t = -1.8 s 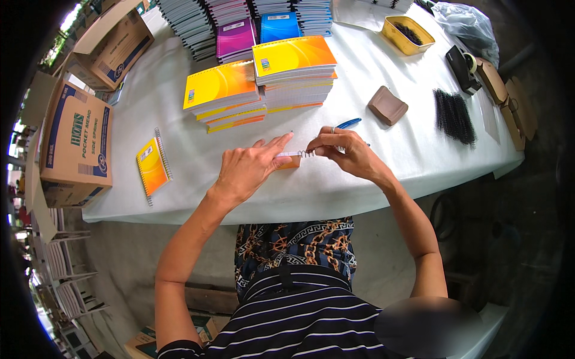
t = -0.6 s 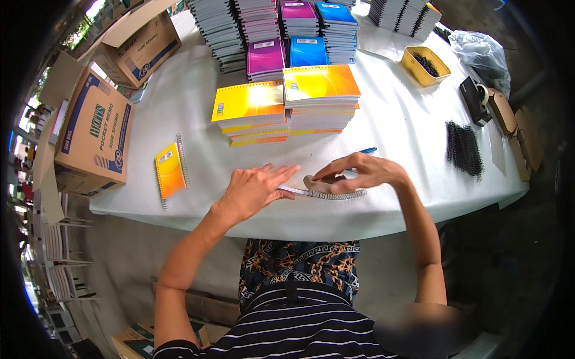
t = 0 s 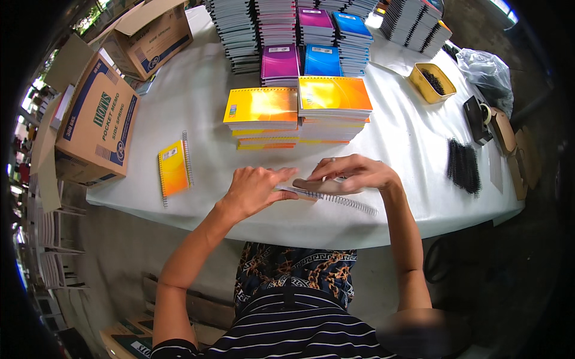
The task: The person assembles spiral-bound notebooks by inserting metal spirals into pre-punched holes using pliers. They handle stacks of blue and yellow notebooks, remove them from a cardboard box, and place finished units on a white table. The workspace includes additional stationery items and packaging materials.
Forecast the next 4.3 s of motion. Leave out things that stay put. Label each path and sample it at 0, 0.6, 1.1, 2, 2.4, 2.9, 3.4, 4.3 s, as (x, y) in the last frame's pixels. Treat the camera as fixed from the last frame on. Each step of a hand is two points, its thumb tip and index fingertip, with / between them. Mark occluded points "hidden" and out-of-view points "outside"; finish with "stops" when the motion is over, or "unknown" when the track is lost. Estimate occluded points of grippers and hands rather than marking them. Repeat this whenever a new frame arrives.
yellow-orange pocket notebook: (287, 192) (287, 193) (291, 198) (294, 201) (294, 203) (292, 175) (300, 174) (201, 180)
black spiral coil: (341, 201) (345, 199) (337, 207) (320, 198) (306, 201) (301, 179) (312, 178) (210, 174)
brown rubbing pad: (319, 187) (326, 178) (323, 187) (312, 186) (299, 182) (398, 152) stops
blue-handled pliers: (367, 169) (367, 169) (367, 169) (367, 169) (367, 169) (356, 173) (315, 215) (358, 170)
left hand: (294, 201)/(296, 169) (292, 200)/(300, 180) (289, 202)/(296, 164) (288, 197)/(274, 151) (287, 201)/(274, 155) (293, 199)/(292, 171) (304, 198)/(302, 170) (212, 194)/(196, 166)
right hand: (343, 185)/(315, 175) (337, 188)/(323, 173) (334, 194)/(316, 183) (316, 192)/(300, 180) (308, 191)/(298, 175) (360, 181)/(361, 163) (313, 226)/(314, 202) (359, 178)/(362, 166)

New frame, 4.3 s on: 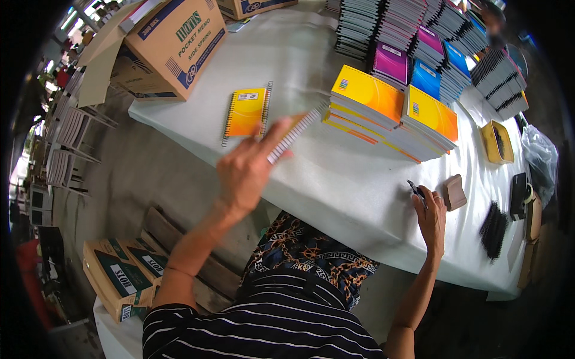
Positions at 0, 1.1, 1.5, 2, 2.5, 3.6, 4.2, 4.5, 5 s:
yellow-orange pocket notebook: (283, 135) (245, 105) stops
yellow-orange pocket notebook: (368, 93) (362, 92) (343, 132) (368, 192) (382, 198) (384, 198) (382, 197) (379, 201) (372, 197)
black spiral coil: (296, 133) (261, 106) stops
black spiral coil: hidden hidden hidden hidden hidden (414, 206) (414, 206) (409, 226) (408, 222)
brown rubbing pad: (454, 192) (454, 192) (454, 192) (454, 192) (454, 192) (454, 192) (454, 192) (454, 192) (401, 201)
left hand: (288, 154)/(288, 119) (313, 115)/(332, 126) (311, 104)/(344, 116) (360, 195)/(374, 163) (376, 198)/(404, 181) (382, 197)/(404, 178) (383, 195)/(403, 175) (375, 205)/(394, 187) (368, 200)/(391, 172)
right hand: (416, 199)/(421, 188) (362, 118)/(360, 101) (353, 157)/(347, 140) (369, 201)/(374, 194) (448, 206)/(456, 197) (408, 207)/(411, 199) (407, 205)/(412, 199) (411, 205)/(414, 201) (406, 208)/(393, 192)

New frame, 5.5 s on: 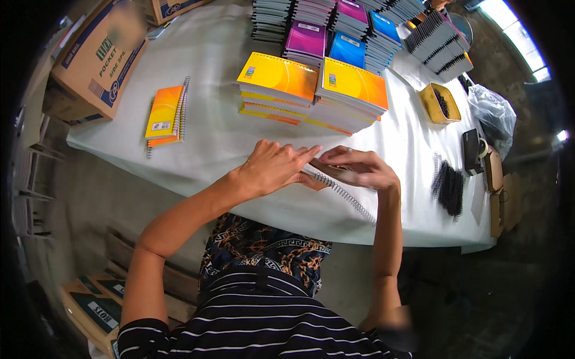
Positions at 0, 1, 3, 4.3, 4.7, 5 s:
yellow-orange pocket notebook: (305, 178) (297, 170) (307, 146) (167, 107) stops
yellow-orange pocket notebook: (279, 76) (279, 76) (279, 76) (270, 72) (253, 118) (288, 155)
black spiral coil: (346, 196) (328, 182) (317, 151) (153, 115) stops
brown rubbing pad: (336, 172) (317, 165) (402, 165) stops
blue-handled pliers: hidden hidden (302, 187) (366, 177) stops
left hand: (304, 181)/(317, 146) (295, 172)/(290, 116) (287, 164)/(306, 135) (162, 107)/(160, 86) (221, 102)/(245, 101) (269, 155)/(285, 123)
right hand: (352, 186)/(325, 166) (332, 169)/(308, 153) (301, 191)/(300, 186) (261, 98)/(265, 68) (274, 140)/(256, 116) (305, 171)/(321, 146)

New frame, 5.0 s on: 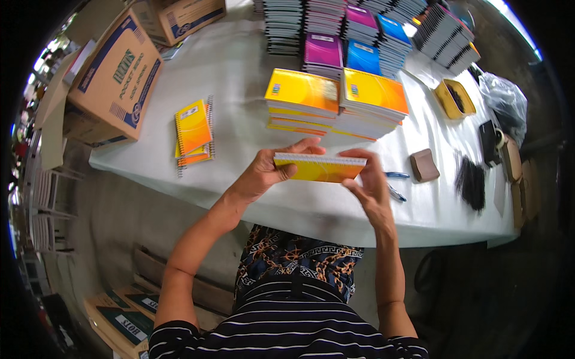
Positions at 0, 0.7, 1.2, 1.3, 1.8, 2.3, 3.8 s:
yellow-orange pocket notebook: (319, 167) (333, 181) (336, 182) (338, 181) (336, 181) (332, 180) (328, 187)
black spiral coil: hidden hidden hidden (461, 170) (379, 179) (377, 180) (368, 203)
brown rubbing pad: (424, 165) (424, 165) (424, 165) (424, 165) (424, 165) (424, 165) (351, 180)
left hand: (302, 168)/(314, 136) (333, 180)/(353, 159) (333, 180)/(350, 153) (334, 181)/(350, 153) (342, 180)/(358, 156) (345, 186)/(365, 160) (325, 193)/(339, 149)
right hand: (337, 180)/(349, 155) (432, 162)/(436, 156) (464, 163)/(466, 160) (465, 157)/(466, 153) (364, 182)/(364, 170) (364, 183)/(369, 178) (366, 189)/(346, 176)

